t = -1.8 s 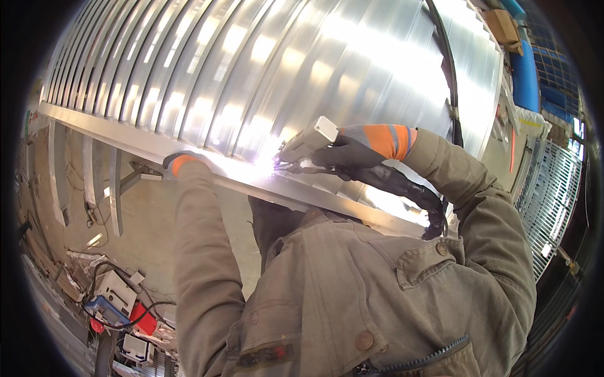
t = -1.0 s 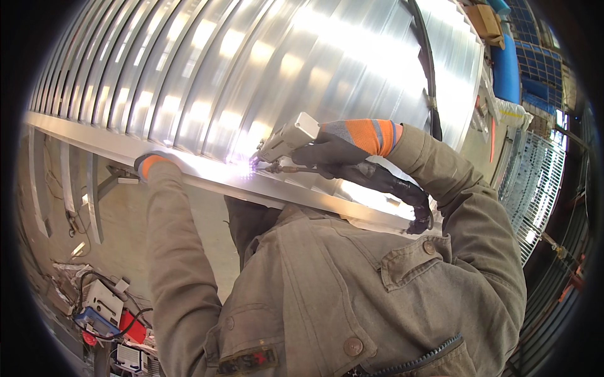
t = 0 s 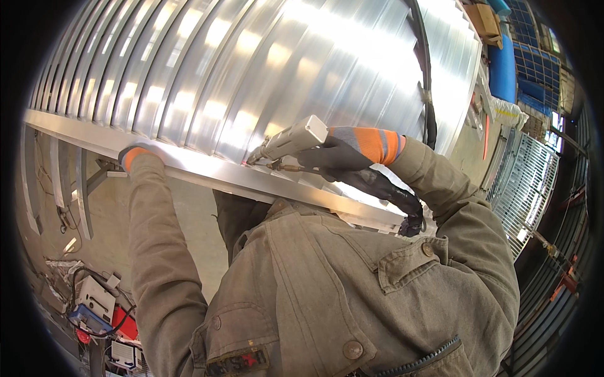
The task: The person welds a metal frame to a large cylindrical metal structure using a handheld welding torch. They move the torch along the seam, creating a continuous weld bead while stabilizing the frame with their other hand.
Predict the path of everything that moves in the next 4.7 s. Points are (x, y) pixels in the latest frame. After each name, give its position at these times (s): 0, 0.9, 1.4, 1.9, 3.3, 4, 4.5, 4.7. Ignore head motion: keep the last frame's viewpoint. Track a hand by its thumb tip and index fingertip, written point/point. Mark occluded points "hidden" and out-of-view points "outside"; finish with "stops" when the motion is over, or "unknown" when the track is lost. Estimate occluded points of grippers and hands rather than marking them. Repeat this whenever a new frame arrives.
silver handheld welding torch: (291, 142) (291, 143) (296, 145) (303, 148) (326, 166) stops
right hand: (302, 162)/(289, 161) (295, 164)/(298, 170) (301, 167)/(293, 168) (310, 172)/(301, 170) (336, 186)/(325, 186) (330, 187)/(323, 182) (332, 189)/(317, 182) (334, 189)/(324, 184)

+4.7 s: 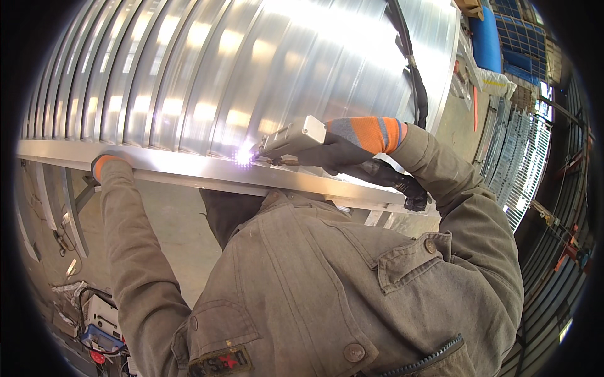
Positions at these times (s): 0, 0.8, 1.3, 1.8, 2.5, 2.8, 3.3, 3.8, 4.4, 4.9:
silver handheld welding torch: (291, 139) (302, 145) (307, 148) (313, 153) (342, 214) (336, 221) (374, 206) (386, 174) (349, 152) (331, 138)
right hand: (301, 161)/(293, 159) (311, 167)/(302, 164) (314, 169)/(307, 165) (320, 181)/(323, 174) (349, 236)/(360, 206) (343, 236)/(355, 215) (385, 222)/(386, 205) (390, 192)/(396, 176) (361, 174)/(345, 161) (339, 156)/(327, 149)

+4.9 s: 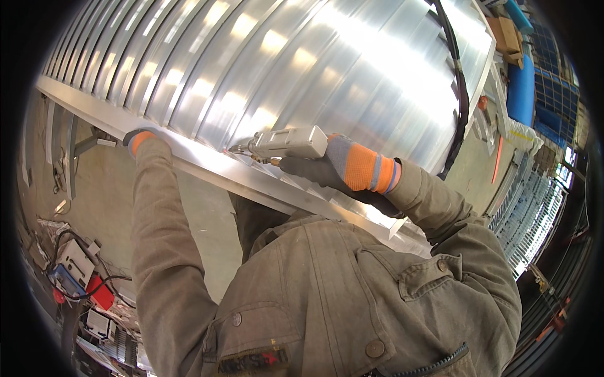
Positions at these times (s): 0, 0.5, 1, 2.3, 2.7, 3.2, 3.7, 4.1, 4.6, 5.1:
silver handheld welding torch: (285, 144) (283, 144) (282, 144) (296, 152) (301, 155) (315, 163) (312, 162) (313, 163) (316, 164) (321, 166)
right hand: (285, 167)/(281, 158) (282, 168)/(285, 162) (281, 164)/(281, 161) (296, 175)/(283, 162) (305, 179)/(293, 168) (318, 185)/(311, 174) (315, 183)/(307, 177) (312, 184)/(304, 176) (318, 185)/(309, 177) (326, 187)/(308, 176)

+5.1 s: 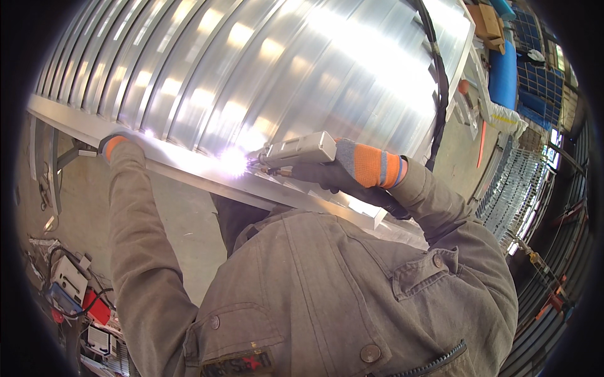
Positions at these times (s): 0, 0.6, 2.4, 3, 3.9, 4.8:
silver handheld welding torch: (294, 151) (303, 156) (297, 165) (311, 157) (328, 162) (339, 169)
left hand: (129, 147)/(122, 147) (131, 147)/(126, 149) (169, 85)/(161, 86) (129, 135)/(122, 138) stops
right hand: (300, 171)/(282, 163) (307, 177)/(287, 165) (295, 188)/(307, 189) (312, 183)/(311, 179) (323, 184)/(310, 176) (342, 190)/(330, 182)

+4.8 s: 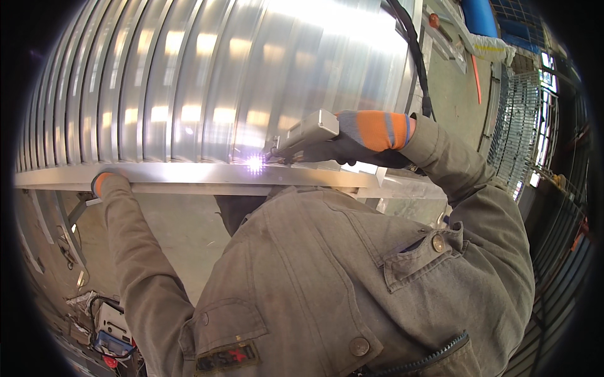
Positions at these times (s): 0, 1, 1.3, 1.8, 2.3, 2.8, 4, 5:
silver handheld welding torch: (304, 136) (312, 139) (313, 138) (315, 137) (321, 137) (327, 138) (346, 142) (341, 144)
left hand: (118, 172)/(113, 180) (116, 174)/(111, 180) (116, 173)/(111, 180) (116, 172)/(110, 179) (115, 172)/(109, 179) (114, 173)/(108, 179) (142, 171)/(134, 179) (142, 169)/(133, 176)
right hand: (309, 156)/(301, 151) (315, 159)/(324, 157) (314, 159)/(315, 156) (318, 156)/(311, 152) (325, 156)/(322, 156) (330, 158)/(332, 158) (353, 160)/(349, 156) (346, 164)/(335, 158)

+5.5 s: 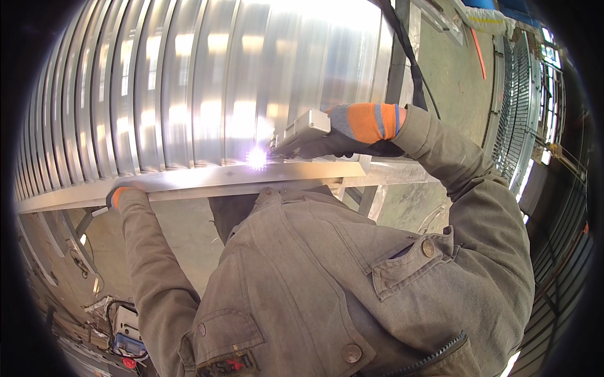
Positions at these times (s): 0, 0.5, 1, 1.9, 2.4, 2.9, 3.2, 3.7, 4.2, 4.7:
silver handheld welding torch: (301, 133) (306, 133) (314, 134) (325, 136) (336, 134) (331, 136) (332, 136) (331, 135) (336, 135) (340, 136)
right hand: (303, 157)/(294, 150) (309, 156)/(309, 151) (316, 157)/(331, 156) (330, 161)/(337, 155) (341, 154)/(348, 150) (336, 156)/(332, 150) (334, 156)/(321, 146) (335, 158)/(323, 147) (340, 155)/(327, 148) (345, 156)/(337, 148)

